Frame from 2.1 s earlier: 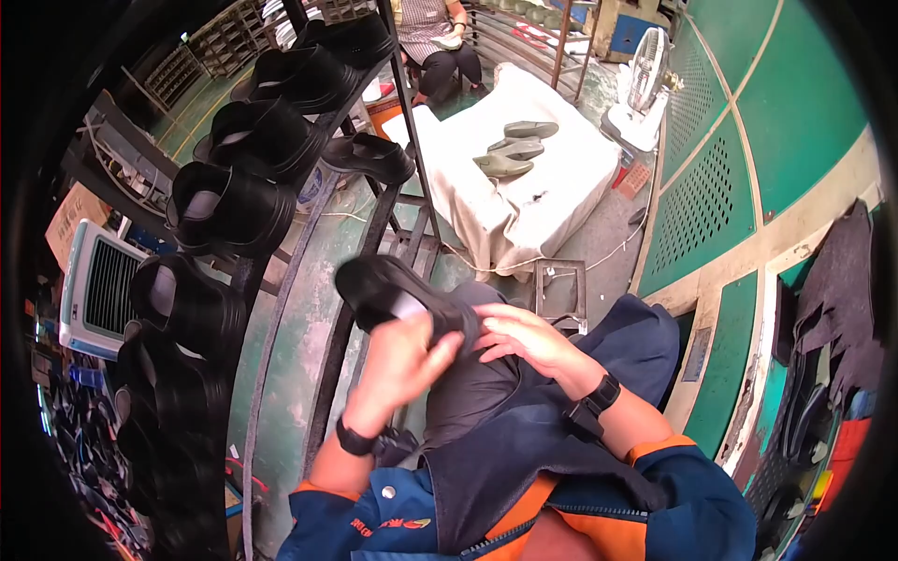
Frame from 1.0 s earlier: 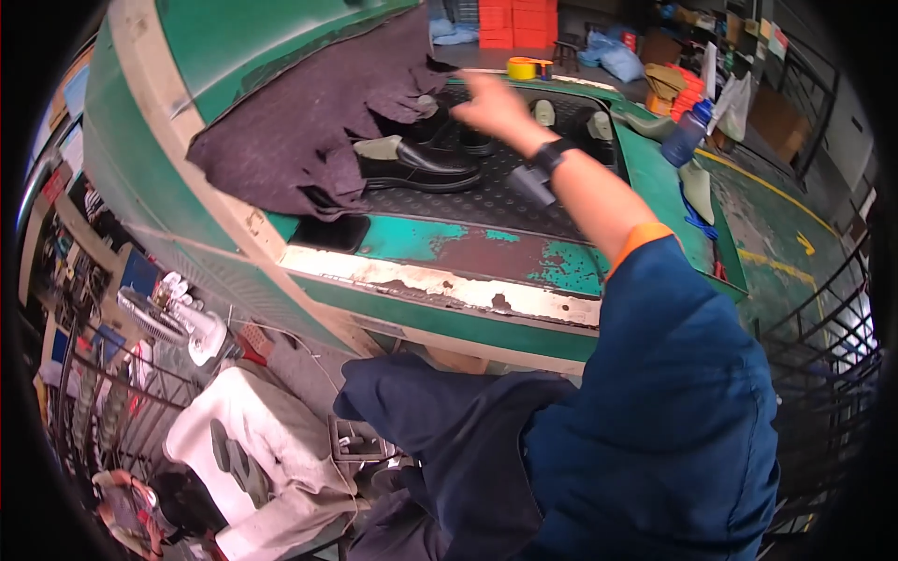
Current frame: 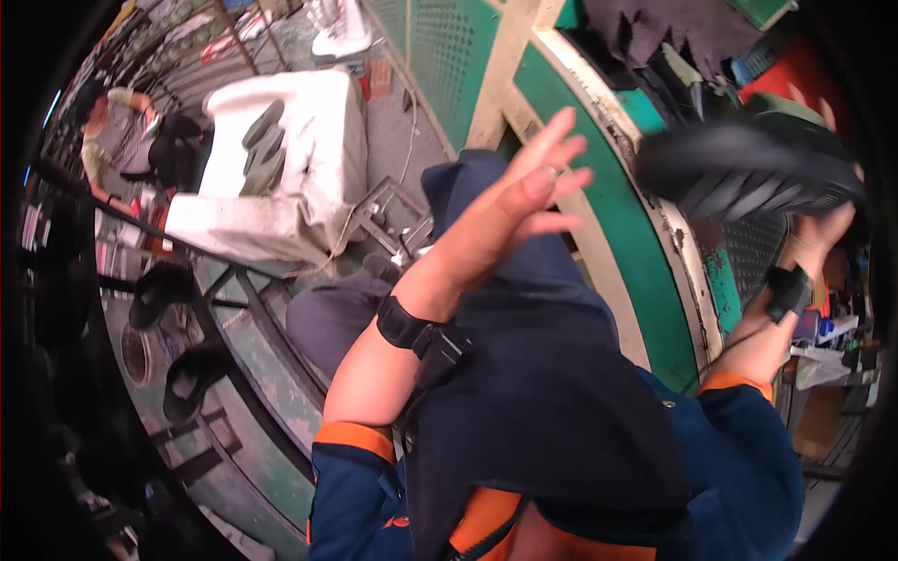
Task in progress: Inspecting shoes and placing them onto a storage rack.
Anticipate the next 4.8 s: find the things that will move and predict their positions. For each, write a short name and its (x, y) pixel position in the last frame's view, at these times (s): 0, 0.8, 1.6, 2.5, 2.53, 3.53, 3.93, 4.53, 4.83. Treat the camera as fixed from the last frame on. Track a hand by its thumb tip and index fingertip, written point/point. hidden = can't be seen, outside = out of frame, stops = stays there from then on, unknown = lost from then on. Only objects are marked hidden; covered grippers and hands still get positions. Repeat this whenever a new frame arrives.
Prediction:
black slip-on shoe: (744, 168) (430, 290) (428, 310) (411, 241) (410, 242) (428, 294) (254, 373) (297, 365) (329, 296)
olive green shoe last: (786, 109) hidden hidden hidden hidden hidden (408, 272) (241, 151) (241, 151)
left hand: (548, 189)/(563, 134) (366, 209)/(374, 213) (385, 218)/(404, 215) (377, 262)/(382, 229) (377, 263)/(381, 230) (411, 297)/(417, 241) (304, 425)/(273, 370) (352, 425)/(284, 393) (350, 363)/(282, 328)
right hand: (848, 170)/(807, 112) (396, 211)/(390, 227) (394, 221)/(387, 235) (402, 155)/(382, 176) (401, 155)/(381, 176) (405, 180)/(389, 197) (424, 258)/(416, 287) (287, 208)/(284, 241) (334, 215)/(316, 279)

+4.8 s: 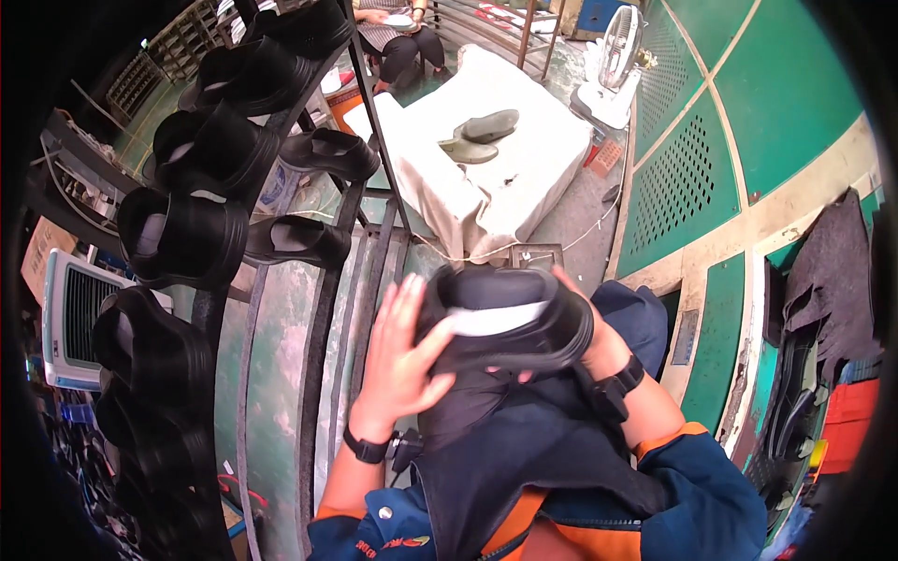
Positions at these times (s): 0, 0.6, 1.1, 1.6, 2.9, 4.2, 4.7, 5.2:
black slip-on shoe: (297, 240) (297, 240) (312, 195) (329, 198) stops
black slip-on shoe: (502, 320) (442, 230) (292, 234) (319, 244) (317, 248) (333, 248) stops
left hand: (459, 370)/(452, 308) (500, 285)/(483, 275) (363, 232)/(349, 195) (331, 271)/(289, 252) (335, 277)/(308, 258) (324, 281)/(299, 266) (328, 279)/(304, 271) (325, 274)/(310, 271)
right hand: (552, 266)/(491, 292) (558, 273)/(523, 263) (548, 312)/(525, 313) (541, 269)/(533, 268) (541, 297)/(539, 297) (550, 286)/(546, 288) stops

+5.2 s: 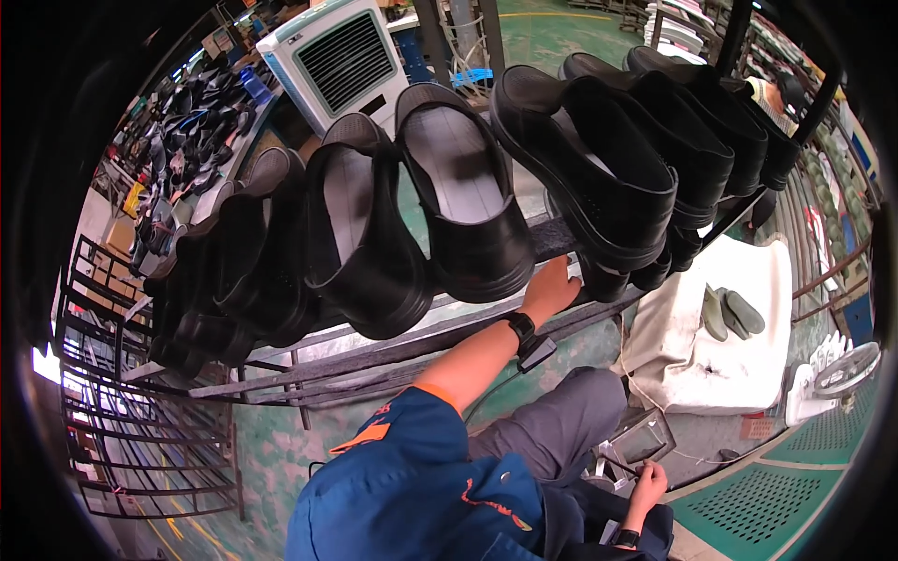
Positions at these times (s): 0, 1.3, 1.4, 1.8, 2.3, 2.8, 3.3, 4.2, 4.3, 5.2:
black slip-on shoe: (603, 280) hidden hidden (596, 247) stops
black slip-on shoe: hidden hidden hidden outside outside (593, 501) (587, 499) (585, 502) (586, 502) (587, 488)
olive green shoe last: hidden hidden hidden outside (664, 552) hidden hidden hidden hidden hidden
left hand: (574, 280)/(566, 262) (677, 400)/(684, 371) (662, 376)/(675, 371) outside (636, 552)/(643, 553) (604, 479)/(601, 495) (649, 481)/(637, 479) (645, 477)/(632, 478) (644, 478)/(631, 478) (656, 464)/(638, 487)

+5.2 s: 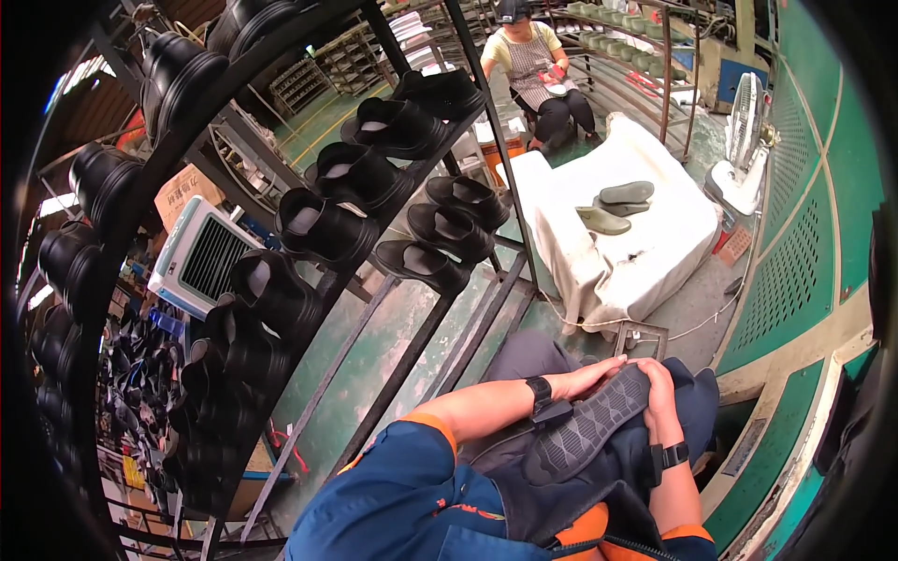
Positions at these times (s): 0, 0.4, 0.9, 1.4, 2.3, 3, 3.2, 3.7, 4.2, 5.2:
black slip-on shoe: (588, 424) (602, 420) (608, 424) (620, 418) (622, 423) (616, 422) (605, 420) (594, 427) (587, 428) (586, 440)
left hand: (624, 357)/(635, 386) (633, 364)/(640, 388) (638, 362)/(649, 383) (647, 357)/(656, 370) (650, 361)/(657, 365) (647, 362)/(640, 351) (637, 349)/(629, 329) (655, 354)/(656, 365) (642, 364)/(646, 378) (646, 366)/(653, 381)
right hand: (643, 367)/(631, 367) (656, 371)/(645, 361) (665, 367)/(651, 359) (676, 362)/(663, 353) (672, 361)/(659, 364) (669, 360)/(656, 353) (657, 363)/(647, 353) (652, 369)/(637, 370) (639, 370)/(626, 374) (637, 380)/(629, 383)

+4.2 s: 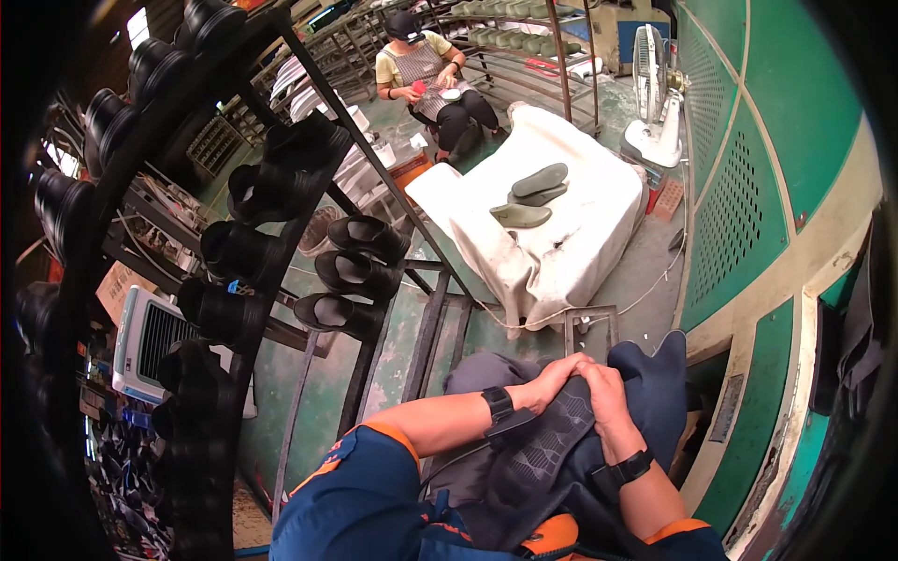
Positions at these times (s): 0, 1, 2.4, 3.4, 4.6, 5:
black slip-on shoe: (544, 438) (545, 450) (594, 389) (568, 412) (575, 427) (429, 427)
left hand: (586, 358)/(595, 370) (588, 361)/(602, 373) (546, 371)/(583, 378) (514, 399)/(567, 394) (495, 484)/(545, 394) (375, 476)/(406, 401)
right hand: (583, 366)/(570, 373) (581, 380)/(574, 384) (651, 322)/(626, 326) (637, 329)/(613, 328) (641, 365)/(620, 363) (578, 417)/(539, 417)

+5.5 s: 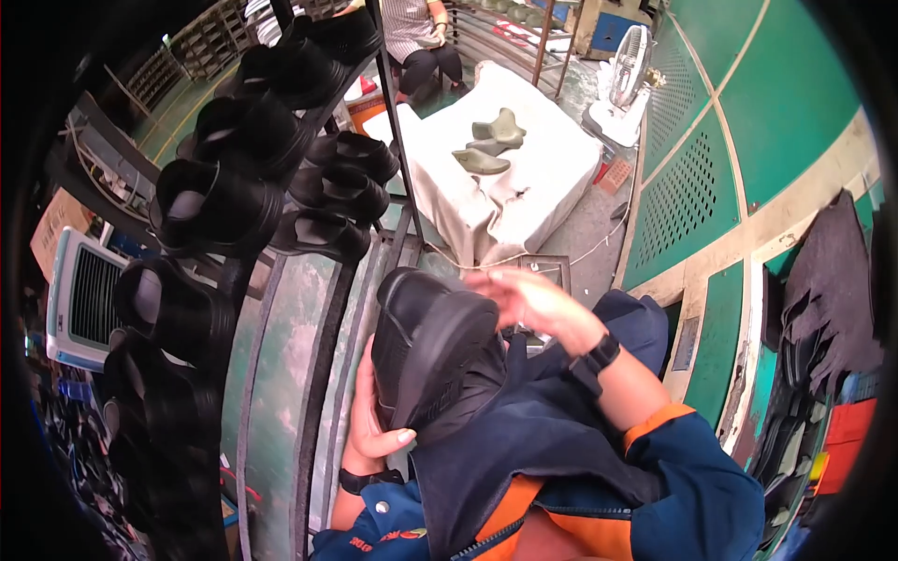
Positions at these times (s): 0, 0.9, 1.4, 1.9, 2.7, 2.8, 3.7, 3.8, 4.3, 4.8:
black slip-on shoe: (428, 348) (292, 301) (296, 275) (300, 274) (305, 279) hidden hidden hidden hidden (322, 286)
black slip-on shoe: hidden hidden hidden hidden hidden hidden (757, 524) (760, 530) (787, 442) (566, 372)
left hand: (413, 435)/(378, 335) (361, 313)/(338, 314) (348, 278)/(326, 280) (348, 285)/(330, 284) (353, 291)/(338, 296) (346, 296)/(326, 299) (567, 316)/(571, 302) (570, 332)/(579, 322) (727, 337)/(741, 332) (567, 345)/(552, 338)
right hand: (495, 275)/(471, 282) (476, 331)/(459, 341) (498, 348)/(484, 352) (498, 342)/(487, 351) (499, 290)/(492, 295) (515, 275)/(506, 278) (766, 513)/(769, 524) (771, 522)/(770, 527) unknown

